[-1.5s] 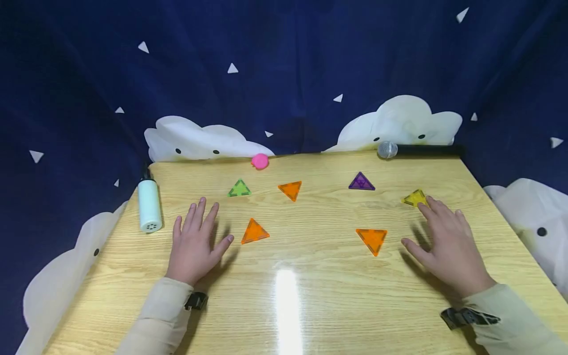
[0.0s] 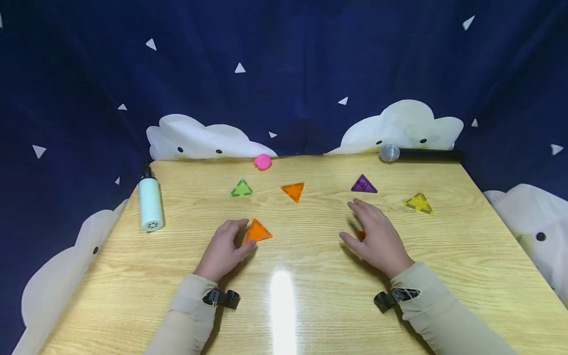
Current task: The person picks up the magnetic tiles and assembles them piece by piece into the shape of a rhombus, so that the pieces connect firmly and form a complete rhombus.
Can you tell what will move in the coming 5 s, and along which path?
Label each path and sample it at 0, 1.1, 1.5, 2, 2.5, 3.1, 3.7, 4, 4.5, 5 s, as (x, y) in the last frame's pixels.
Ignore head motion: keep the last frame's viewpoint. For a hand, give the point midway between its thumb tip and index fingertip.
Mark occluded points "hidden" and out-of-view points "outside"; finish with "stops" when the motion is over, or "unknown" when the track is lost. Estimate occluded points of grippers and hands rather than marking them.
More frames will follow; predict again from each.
orange triangular magnetic tile: (257, 233) (260, 232) (265, 231) (274, 235) (277, 241) stops
orange triangular magnetic tile: (294, 190) (294, 190) (294, 190) (294, 189) (294, 190) (296, 193) (298, 200) (298, 202) (298, 208) (297, 211)
left hand: (254, 232) (264, 229) (270, 228) (278, 232) (282, 239) stops
right hand: (346, 217) (313, 204) (308, 196) (301, 187) (300, 189) (302, 192) (303, 199) (303, 202) (303, 207) (303, 210)

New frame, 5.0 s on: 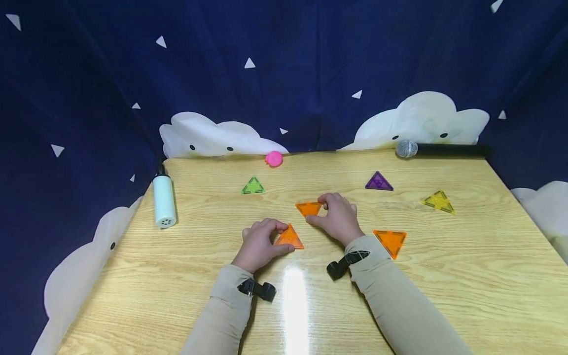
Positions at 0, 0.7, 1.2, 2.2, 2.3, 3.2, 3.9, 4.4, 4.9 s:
orange triangular magnetic tile: (309, 209) (309, 212) (308, 215) (307, 221) (307, 221) (307, 223) stops
right hand: (315, 208) (314, 212) (314, 215) (313, 221) (313, 221) (312, 223) stops

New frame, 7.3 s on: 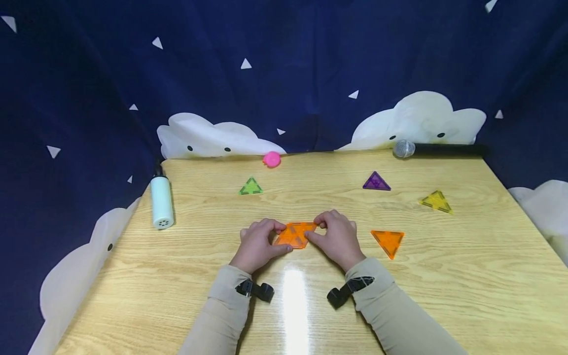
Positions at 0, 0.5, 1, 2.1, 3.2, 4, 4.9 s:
left hand: (291, 239) (292, 239) (292, 239) (288, 230) (278, 208) (266, 189) (263, 194)

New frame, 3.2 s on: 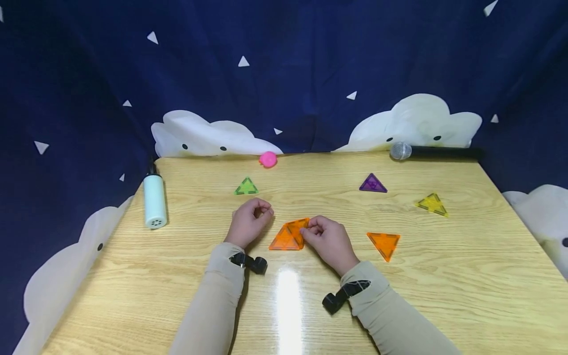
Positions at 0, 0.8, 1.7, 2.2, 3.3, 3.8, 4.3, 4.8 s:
green triangular magnetic tile: (247, 187) (247, 187) (250, 193) (252, 199) (246, 202) (251, 213) (253, 220) (254, 222)
left hand: (274, 209) (262, 189) (259, 194) (259, 196) (254, 194) (253, 206) (251, 212) (252, 215)

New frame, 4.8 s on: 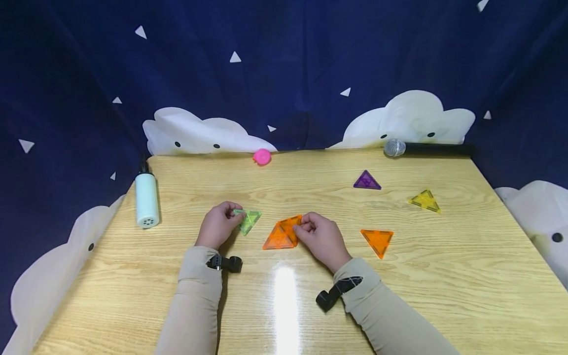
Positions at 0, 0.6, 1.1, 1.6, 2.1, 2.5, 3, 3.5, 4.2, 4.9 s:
green triangular magnetic tile: (248, 220) (252, 227) (257, 230) (259, 232) (262, 232) (263, 229) stops
left hand: (246, 213) (250, 218) (255, 222) (258, 224) (260, 225) (263, 219) (272, 225) (276, 232) stops
right hand: (299, 227) (299, 227) (299, 227) (299, 227) (299, 227) (298, 227) (296, 230) (294, 239) (291, 235) (288, 237)

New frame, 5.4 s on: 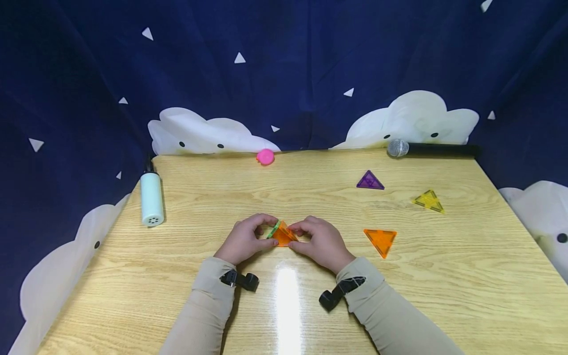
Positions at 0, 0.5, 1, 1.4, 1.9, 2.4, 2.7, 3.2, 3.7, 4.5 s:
orange triangular magnetic tile: (283, 239) (285, 237) (287, 239) (288, 239) (287, 235) (286, 231) (285, 230) (282, 228) (278, 225) (278, 221)
orange triangular magnetic tile: (288, 231) (289, 229) (291, 229) (292, 228) (290, 224) (288, 220) (287, 219) (285, 217) (280, 214) (279, 213)
green triangular magnetic tile: (273, 231) (277, 230) (278, 233) (279, 232) (277, 228) (275, 226) (274, 225) (271, 222) (267, 220) (265, 219)
left hand: (281, 232) (283, 230) (285, 232) (285, 232) (283, 228) (281, 226) (280, 225) (277, 223) (273, 221) (280, 209)
right hand: (291, 238) (295, 235) (298, 233) (297, 231) (297, 227) (298, 225) (299, 226) (308, 223) (326, 221) (361, 210)

